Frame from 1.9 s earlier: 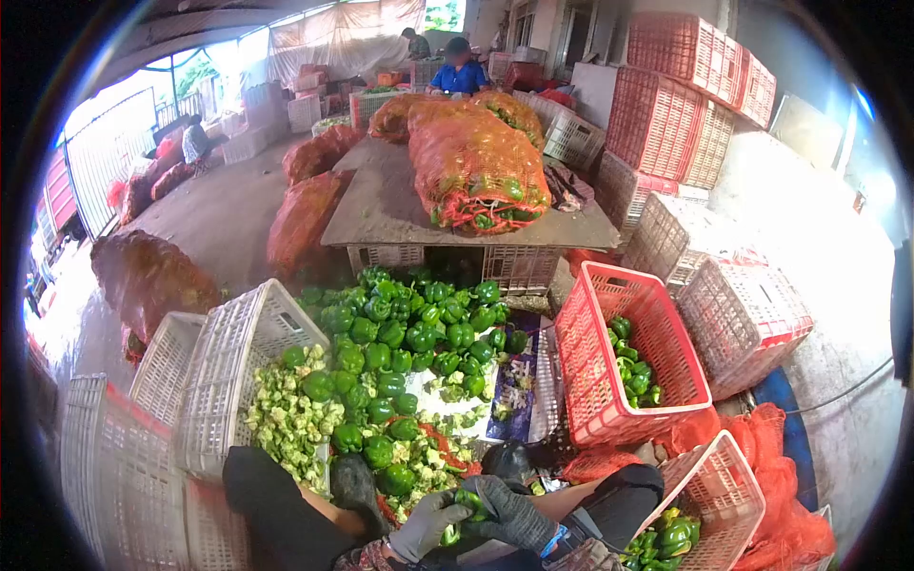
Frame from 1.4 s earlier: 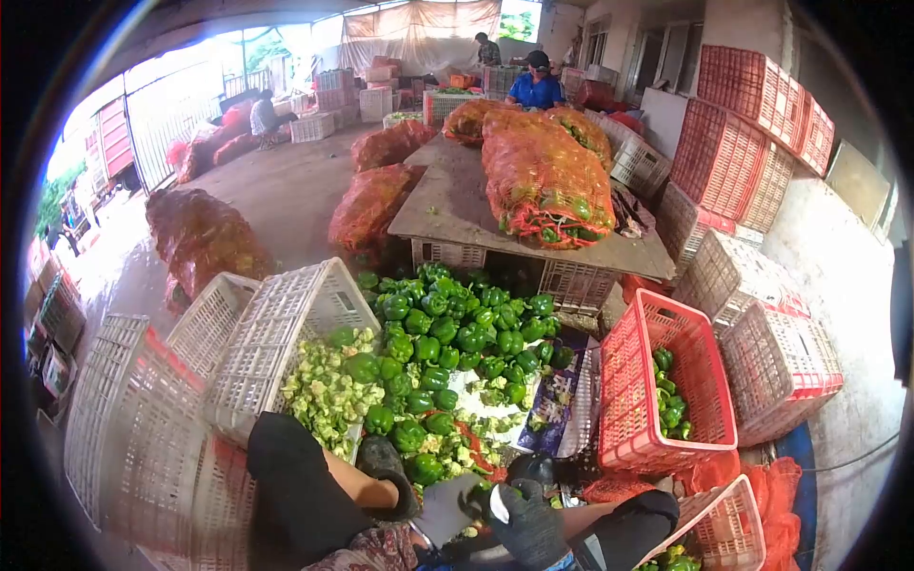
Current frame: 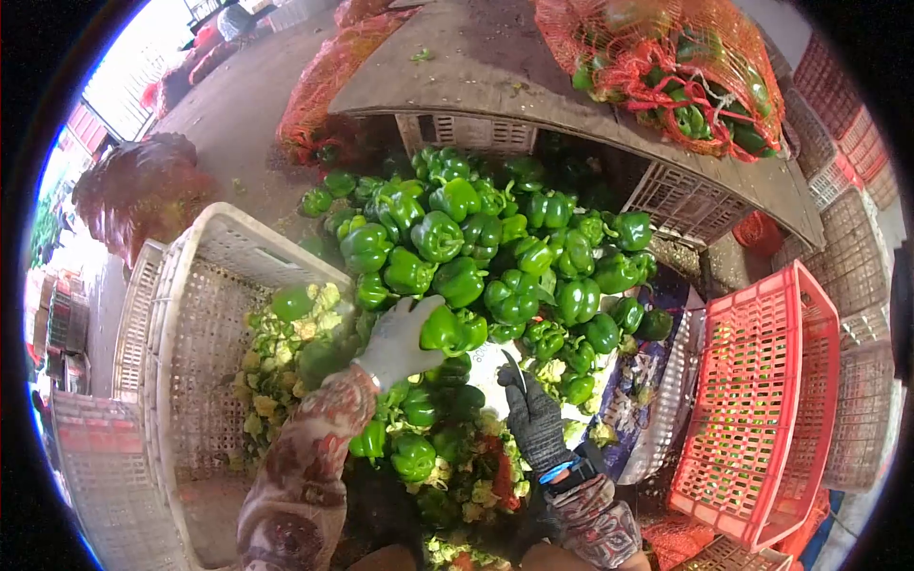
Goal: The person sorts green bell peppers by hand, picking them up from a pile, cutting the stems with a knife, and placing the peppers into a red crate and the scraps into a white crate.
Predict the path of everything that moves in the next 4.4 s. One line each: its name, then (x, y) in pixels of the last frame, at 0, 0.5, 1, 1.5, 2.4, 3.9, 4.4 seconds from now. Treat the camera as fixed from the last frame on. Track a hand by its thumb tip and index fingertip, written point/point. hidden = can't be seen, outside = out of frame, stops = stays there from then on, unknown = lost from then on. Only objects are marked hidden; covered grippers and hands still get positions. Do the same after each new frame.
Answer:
small curved knife: (514, 371) (500, 409) (483, 450) hidden hidden hidden hidden
large green bell pepper: (448, 330) (456, 419) (448, 428) (479, 436) (475, 439) (816, 419) hidden
left hand: (437, 356)/(439, 301) (475, 440)/(440, 373) (449, 439)/(426, 394) (485, 457)/(470, 406) (466, 444)/(484, 410) (798, 375)/(787, 370) (579, 398)/(587, 369)
right hand: (508, 393)/(510, 368) (480, 436)/(490, 400) (477, 471)/(474, 460) (471, 466)/(492, 412) (747, 462)/(762, 438) (609, 462)/(602, 450) (562, 453)/(568, 440)

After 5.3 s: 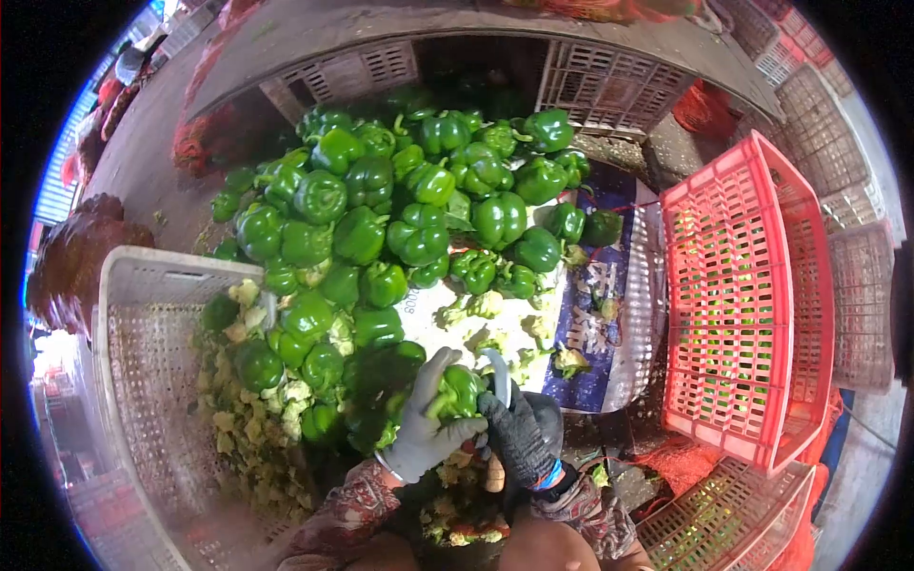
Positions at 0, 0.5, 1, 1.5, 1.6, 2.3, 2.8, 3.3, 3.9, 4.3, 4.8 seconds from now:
small curved knife: (500, 383) (456, 396) (469, 383) (497, 403) (501, 402) (520, 382) (502, 385) (504, 364) (468, 413) (494, 406) (561, 338)
small green bell pepper: (457, 393) (427, 396) (449, 401) (458, 428) (455, 423) (475, 399) (462, 373) (468, 381) (462, 418) (418, 388) (451, 372)
left hand: (482, 420)/(443, 345) (438, 417)/(419, 360) (425, 396)/(430, 356) (439, 411)/(442, 400) (436, 407)/(440, 389) (465, 408)/(456, 374) (452, 393)/(440, 358) (461, 411)/(458, 374) (458, 409)/(462, 401) (420, 372)/(434, 369) (444, 346)/(462, 344)
right hand: (484, 399)/(491, 369) (456, 424)/(457, 404) (450, 417)/(463, 365) (465, 442)/(469, 402) (477, 438)/(476, 409) (491, 407)/(499, 380) (479, 406)/(494, 368) (482, 393)/(488, 395) (456, 432)/(461, 420) (485, 419)/(481, 395) (550, 363)/(551, 340)

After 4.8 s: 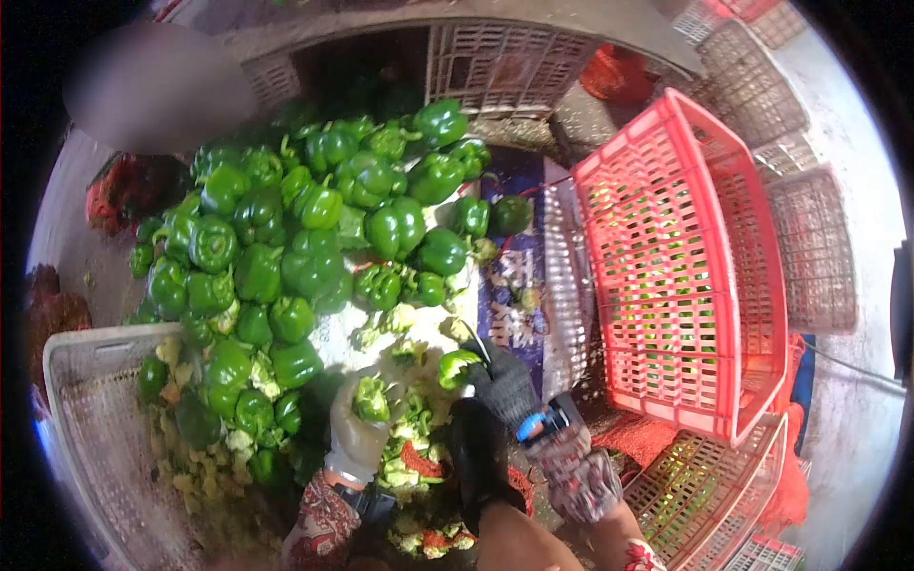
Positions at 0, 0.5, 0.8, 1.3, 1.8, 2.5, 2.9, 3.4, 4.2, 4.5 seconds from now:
small curved knife: (477, 344) (524, 301) (552, 275) (506, 308) (456, 343) hidden hidden (403, 369) (432, 410) (446, 424)
small green bell pepper: (371, 398) (840, 286) hidden hidden hidden hidden hidden hidden hidden hidden
dark green bell pepper: (441, 251) (441, 251) (441, 251) (452, 262) (407, 362) (381, 386) (396, 382) (398, 381) (344, 431) (429, 440)
left hand: (355, 377)/(373, 370) (773, 323)/(752, 286) (487, 336)/(480, 326) (428, 299)/(416, 281) (416, 389)/(390, 330) (377, 405)/(364, 370) (393, 400)/(379, 365) (393, 399)/(381, 368) (345, 437)/(347, 401) (439, 483)/(419, 414)
right hand: (470, 372)/(467, 348) (819, 361)/(847, 334) (535, 295)/(538, 282) (446, 279)/(473, 233) (444, 366)/(439, 332) (384, 398)/(380, 372) (400, 393)/(395, 359) (395, 390)/(397, 362) (412, 432)/(415, 384) (426, 463)/(429, 403)

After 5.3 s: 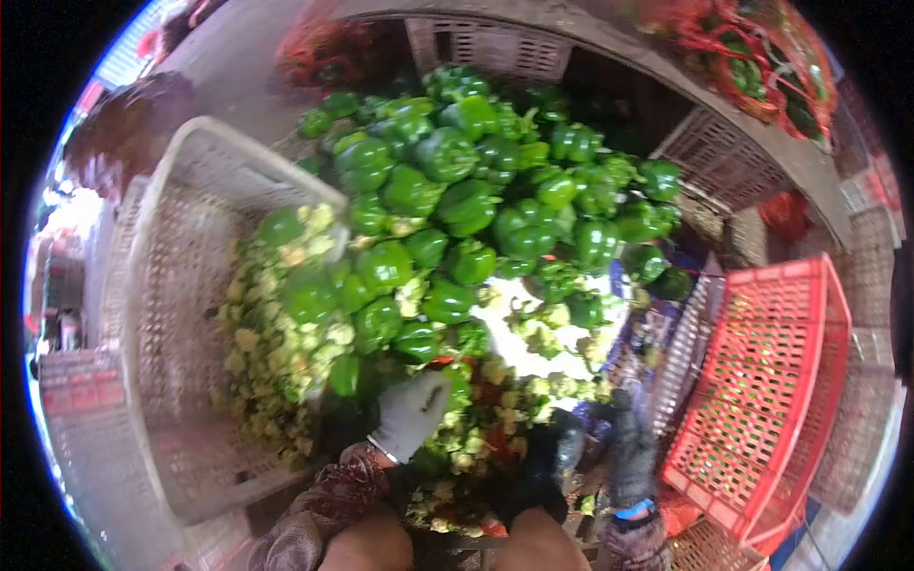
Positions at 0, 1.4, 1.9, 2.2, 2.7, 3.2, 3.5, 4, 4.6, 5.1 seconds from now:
small curved knife: hidden (541, 354) (539, 352) (539, 351) (545, 392) (542, 452) (537, 446) (528, 436) (516, 422) hidden
green bell pepper: (451, 388) (524, 360) (524, 352) (526, 354) (520, 400) (494, 444) (500, 420) (476, 430) (484, 440) (442, 421)
left hand: (440, 389)/(438, 375) (524, 373)/(524, 343) (521, 363)/(517, 348) (521, 365)/(520, 344) (534, 413)/(525, 372) (495, 429)/(516, 418) (467, 385)/(527, 391) (482, 403)/(488, 369) (487, 422)/(499, 405) (411, 383)/(459, 385)
right hand: (618, 432)/(615, 413) (526, 374)/(535, 344) (518, 372)/(541, 335) (520, 373)/(539, 341) (525, 414)/(540, 377) (527, 470)/(534, 438) (792, 509)/(826, 498) (491, 444)/(502, 400) (490, 433)/(492, 410) (514, 426)/(516, 396)

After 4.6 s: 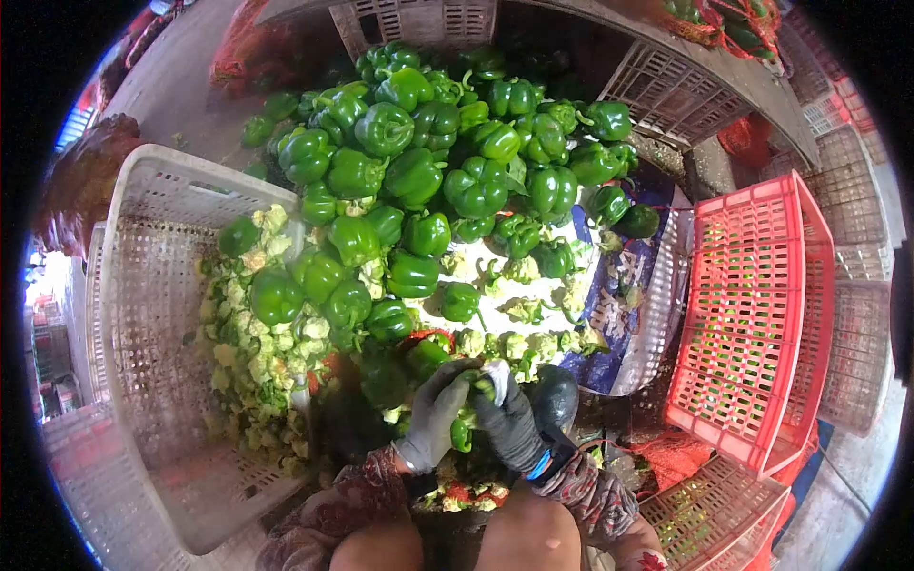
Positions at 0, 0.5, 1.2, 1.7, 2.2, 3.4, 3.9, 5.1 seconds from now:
small curved knife: (498, 383) hidden hidden hidden (510, 324) hidden hidden (479, 362)
green bell pepper: (468, 407) (420, 393) (780, 392) hidden hidden hidden hidden hidden
green bell pepper: (383, 378) (379, 387) (376, 394) (394, 380) (495, 330) hidden (484, 355) (449, 372)
left hand: (467, 387)/(478, 367) (381, 359)/(432, 353) (388, 388)/(359, 346) (400, 387)/(376, 351) (498, 349)/(485, 312) (500, 354)/(491, 327) (464, 372)/(474, 351) (464, 375)/(461, 353)
right hand: (473, 398)/(472, 374) (497, 387)/(494, 356) (749, 393)/(772, 358) (530, 380)/(534, 348) (507, 341)/(511, 306) (463, 347)/(464, 315) (487, 364)/(492, 331) (466, 385)/(465, 349)

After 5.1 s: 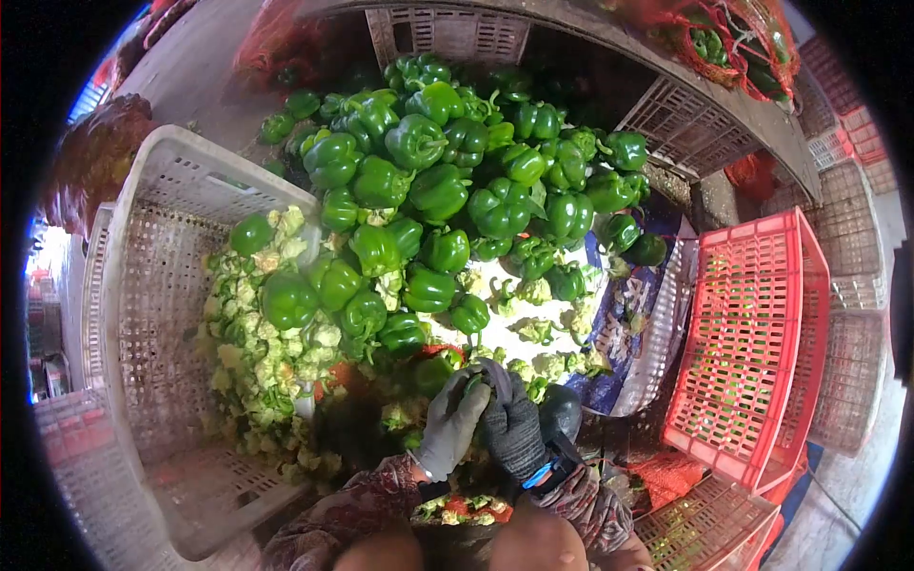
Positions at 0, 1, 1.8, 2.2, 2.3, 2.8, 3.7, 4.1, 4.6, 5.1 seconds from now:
small curved knife: (498, 380) (554, 378) (438, 264) (479, 303) (475, 303) (469, 293) (483, 378) (502, 412) (519, 402) (535, 393)
green bell pepper: (473, 388) (512, 403) hidden hidden hidden hidden hidden hidden hidden hidden
blocky green bell pepper: (428, 288) (428, 288) (425, 273) (454, 306) (450, 302) (451, 302) (462, 378) (479, 418) (498, 395) (518, 394)
left hand: (483, 391)/(479, 370) (466, 379)/(480, 353) (429, 315)/(413, 293) (444, 326)/(424, 312) (448, 317)/(425, 302) (449, 311)/(445, 282) (461, 397)/(460, 355) (477, 430)/(490, 393) (473, 401)/(483, 369) (534, 410)/(526, 371)
right hand: (485, 402)/(485, 366) (538, 389)/(548, 357) (437, 291)/(453, 262) (453, 323)/(477, 295) (458, 320)/(478, 291) (448, 305)/(469, 279) (466, 403)/(472, 353) (487, 434)/(482, 390) (532, 417)/(531, 387) (517, 415)/(546, 360)

